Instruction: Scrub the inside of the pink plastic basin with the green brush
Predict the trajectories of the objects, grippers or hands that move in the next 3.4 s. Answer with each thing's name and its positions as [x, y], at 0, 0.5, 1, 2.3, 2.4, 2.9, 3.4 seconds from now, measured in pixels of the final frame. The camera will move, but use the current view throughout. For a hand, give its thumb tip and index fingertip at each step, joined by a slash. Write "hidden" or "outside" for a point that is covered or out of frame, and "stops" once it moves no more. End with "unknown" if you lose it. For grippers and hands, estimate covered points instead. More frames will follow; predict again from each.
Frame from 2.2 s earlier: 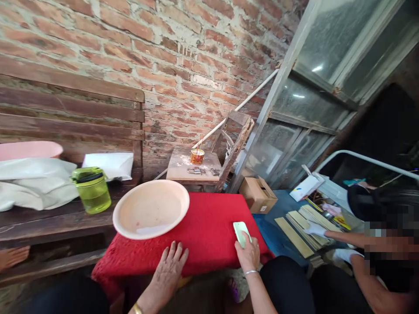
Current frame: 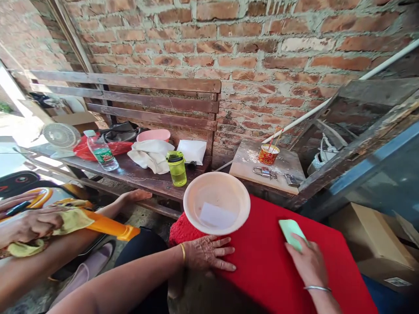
light green scrub brush: [293, 234] [250, 199] hidden [355, 252] [336, 245] [371, 268] [369, 289]
left hand: [213, 273]/[235, 269] [210, 278]/[232, 265] [205, 271]/[229, 259] [205, 262]/[226, 256] stops
right hand: [285, 241]/[287, 234] [248, 209]/[247, 203] unknown

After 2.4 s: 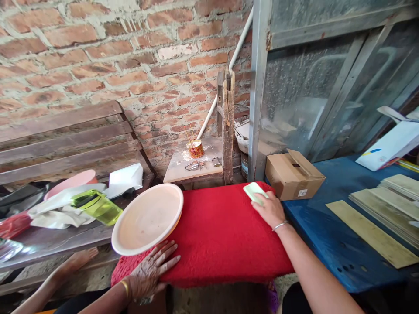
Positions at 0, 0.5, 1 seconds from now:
light green scrub brush: [256, 193] [280, 195] [283, 210]
right hand: [254, 202]/[254, 195] [277, 197]/[279, 195] [283, 204]/[280, 204]

